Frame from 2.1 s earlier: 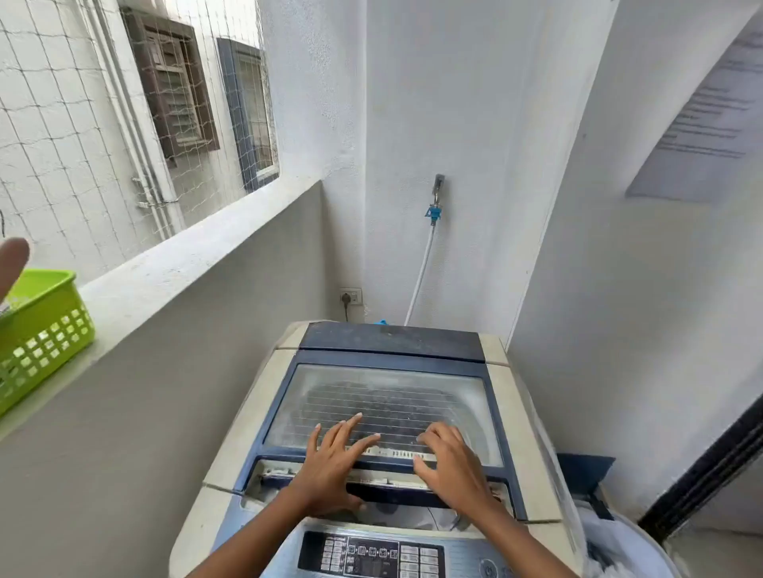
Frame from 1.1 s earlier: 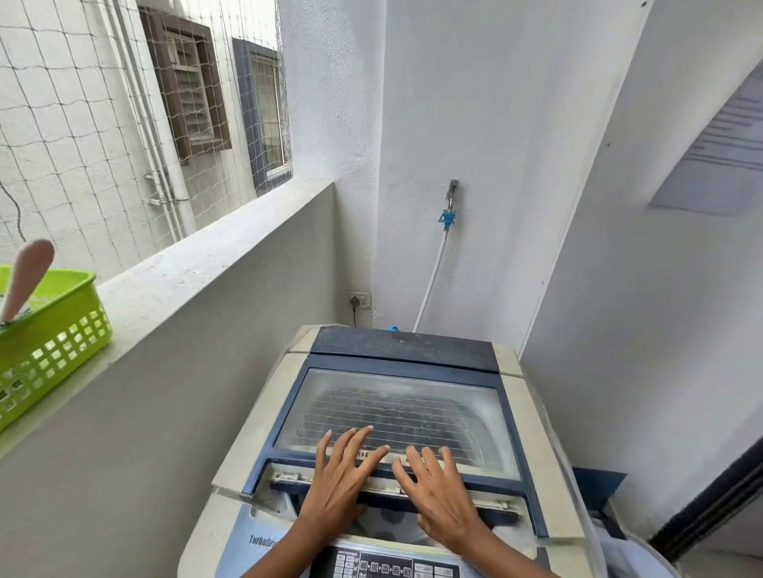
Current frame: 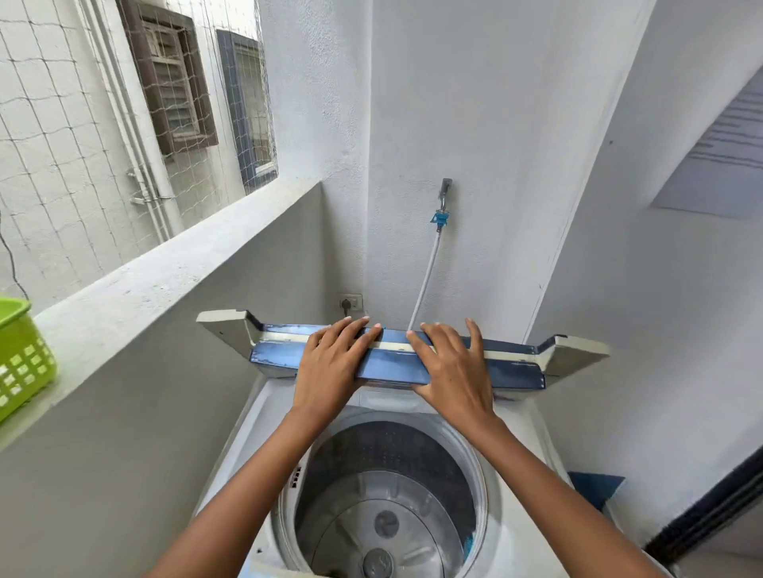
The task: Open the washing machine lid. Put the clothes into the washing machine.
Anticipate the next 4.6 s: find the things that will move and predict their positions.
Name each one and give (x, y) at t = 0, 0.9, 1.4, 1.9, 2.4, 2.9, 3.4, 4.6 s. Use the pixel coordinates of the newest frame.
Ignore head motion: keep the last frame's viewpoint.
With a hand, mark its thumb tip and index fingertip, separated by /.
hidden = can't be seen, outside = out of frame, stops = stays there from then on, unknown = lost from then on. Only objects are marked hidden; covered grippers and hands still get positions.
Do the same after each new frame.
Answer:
washing machine lid: (399, 354) (396, 327) (397, 327) (399, 330) (398, 327) (372, 322) stops
left hand: (359, 376)/(374, 328) (380, 281)/(377, 263) (379, 276)/(378, 260) (375, 294)/(375, 263) (365, 322)/(370, 287) (411, 462)/(422, 460) (644, 500)/(638, 503) outside/(654, 576)
right hand: (415, 386)/(417, 338) (415, 288)/(422, 271) (415, 281)/(419, 265) (435, 290)/(424, 275) (439, 330)/(425, 290) (454, 482)/(445, 470) (633, 543)/(630, 546) outside

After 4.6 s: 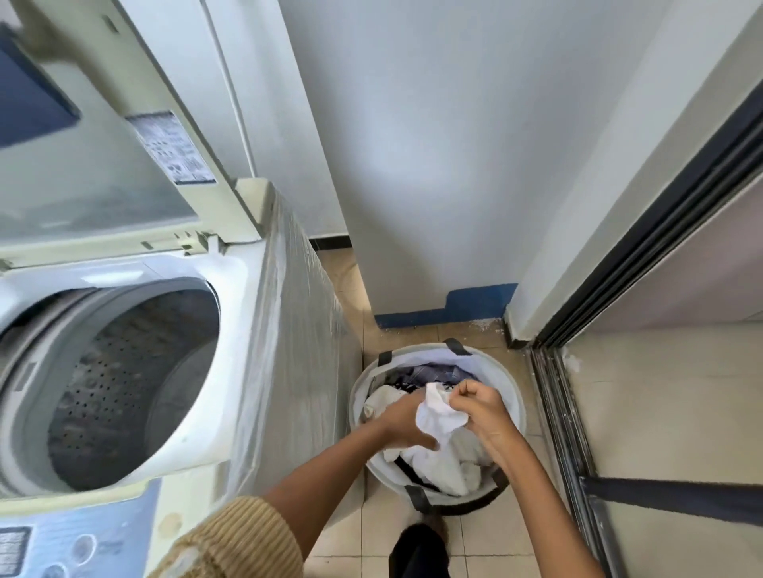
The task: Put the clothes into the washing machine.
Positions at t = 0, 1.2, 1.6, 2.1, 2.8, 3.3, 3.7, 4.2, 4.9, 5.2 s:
white garment: (441, 427) (83, 196) outside outside (71, 303) (178, 397) stops
white collared shirt: hidden hidden hidden hidden hidden hidden (428, 441) (428, 441) (419, 426) (423, 427)
left hand: (438, 443)/(435, 395) outside unknown
right hand: (445, 404)/(452, 404) (165, 302)/(161, 314) outside outside outside (20, 322)/(22, 319) (274, 310)/(256, 309) (469, 417)/(464, 422) (444, 433)/(439, 422) (441, 411)/(435, 405)

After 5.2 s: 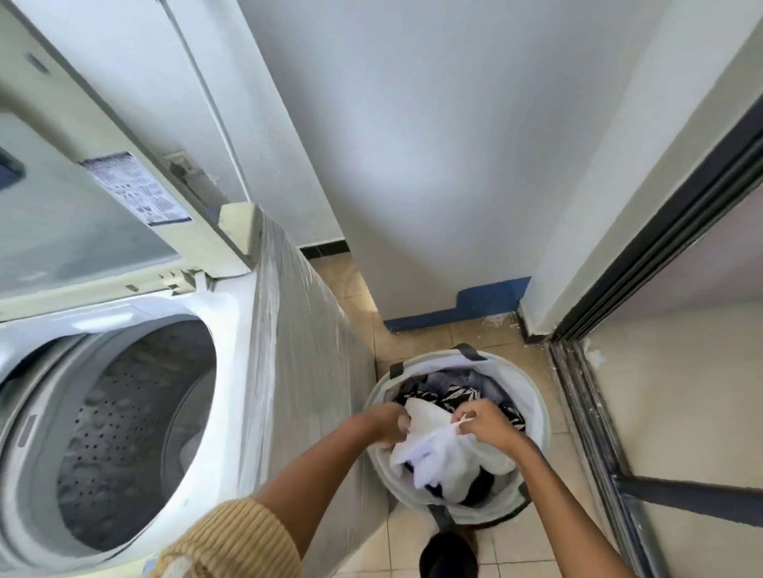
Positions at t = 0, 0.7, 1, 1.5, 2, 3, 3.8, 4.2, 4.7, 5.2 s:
white collared shirt: (444, 450) (319, 331) (115, 353) (135, 430) (137, 418) (31, 395) (175, 451) stops
black and white leaf-print pants: (459, 396) (459, 396) (459, 396) (459, 396) (459, 396) (459, 396) (459, 396) (459, 396) (459, 396) (462, 418)
left hand: (404, 437)/(406, 425) (111, 299)/(134, 283) outside outside outside outside outside (158, 379)/(180, 378) (428, 423)/(426, 429) (411, 422)/(408, 417)
right hand: (460, 433)/(454, 428) (443, 349)/(441, 320) (268, 402)/(256, 417) (26, 384)/outside (12, 344)/(3, 318) outside (79, 375)/(66, 381) (287, 358)/(268, 357) (490, 446)/(486, 445) (448, 438)/(431, 419)

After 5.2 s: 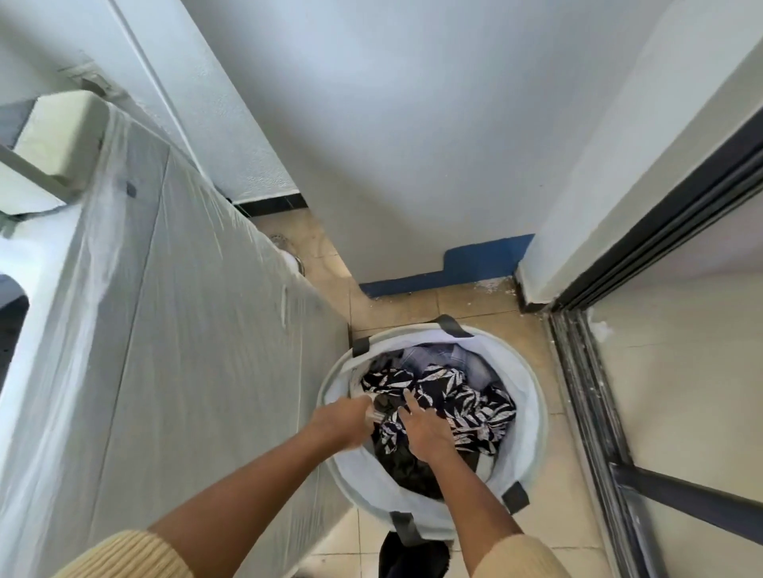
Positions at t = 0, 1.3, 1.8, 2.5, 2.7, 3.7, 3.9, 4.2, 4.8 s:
black and white leaf-print pants: (441, 403) (335, 420) (19, 261) outside outside outside outside outside outside
left hand: (369, 417)/(369, 409) (65, 385)/(139, 300) unknown
right hand: (420, 431)/(402, 406) (301, 450)/(294, 420) outside (27, 491)/(17, 390) outside outside outside outside unknown

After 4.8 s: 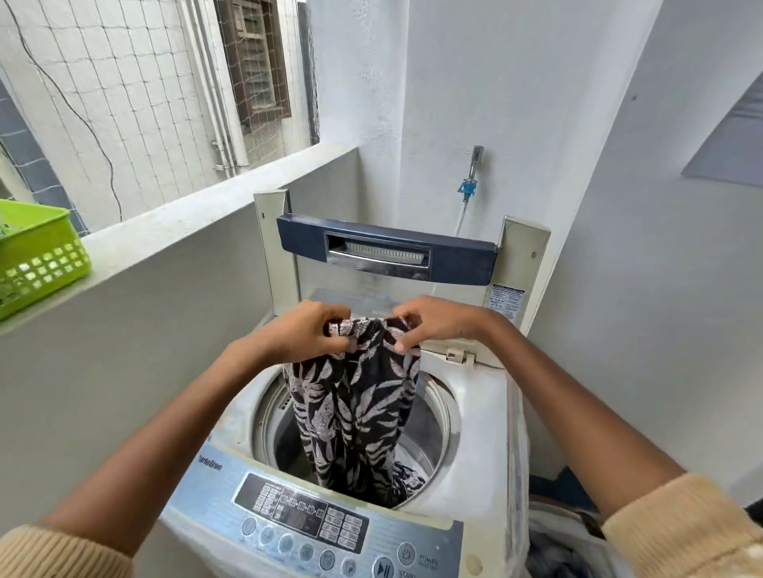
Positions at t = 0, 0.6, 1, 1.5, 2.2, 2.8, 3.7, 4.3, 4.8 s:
black and white leaf-print pants: (354, 405) (362, 358) (359, 454) stops
olive-gray T-shirt: hidden hidden hidden outside outside outside (557, 448) (469, 385) (369, 367)
left hand: (357, 344)/(342, 337) (290, 238)/(282, 246) (321, 373)/(326, 375) (578, 433)/(587, 442) (550, 576)/outside outside (546, 361)/(530, 352) (448, 327)/(463, 329) (357, 313)/(386, 323)
right hand: (392, 348)/(396, 341) (415, 239)/(434, 254) (425, 376)/(427, 379) (605, 442)/(598, 439) outside outside (638, 451)/(628, 438) (511, 305)/(525, 262) (401, 364)/(391, 382)

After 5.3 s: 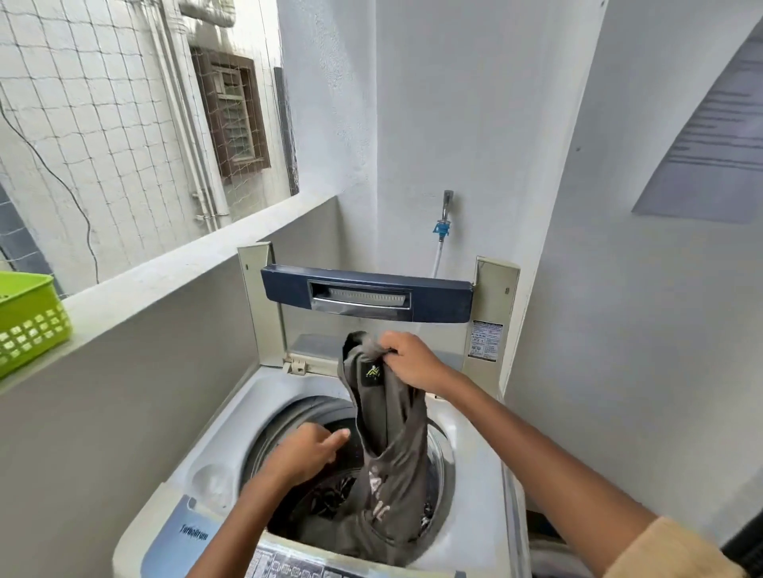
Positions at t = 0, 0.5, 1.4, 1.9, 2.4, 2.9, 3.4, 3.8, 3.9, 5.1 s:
olive-gray T-shirt: (387, 453) (384, 444) (393, 525) stops
off-white garment: outside outside outside outside outside outside (560, 461) (506, 418) (475, 407) (357, 415)
left hand: (348, 428)/(336, 453) (333, 378)/(336, 383) (491, 450)/(500, 459) outside outside outside (547, 397)/(562, 397) (451, 377)/(446, 347) (411, 352)/(413, 349) (308, 303)/(322, 303)
right hand: (391, 359)/(375, 361) (391, 324)/(372, 320) (589, 510)/(576, 508) outside outside outside (613, 495)/(608, 498) (520, 357)/(511, 352) (489, 340)/(479, 334) (422, 347)/(416, 336)

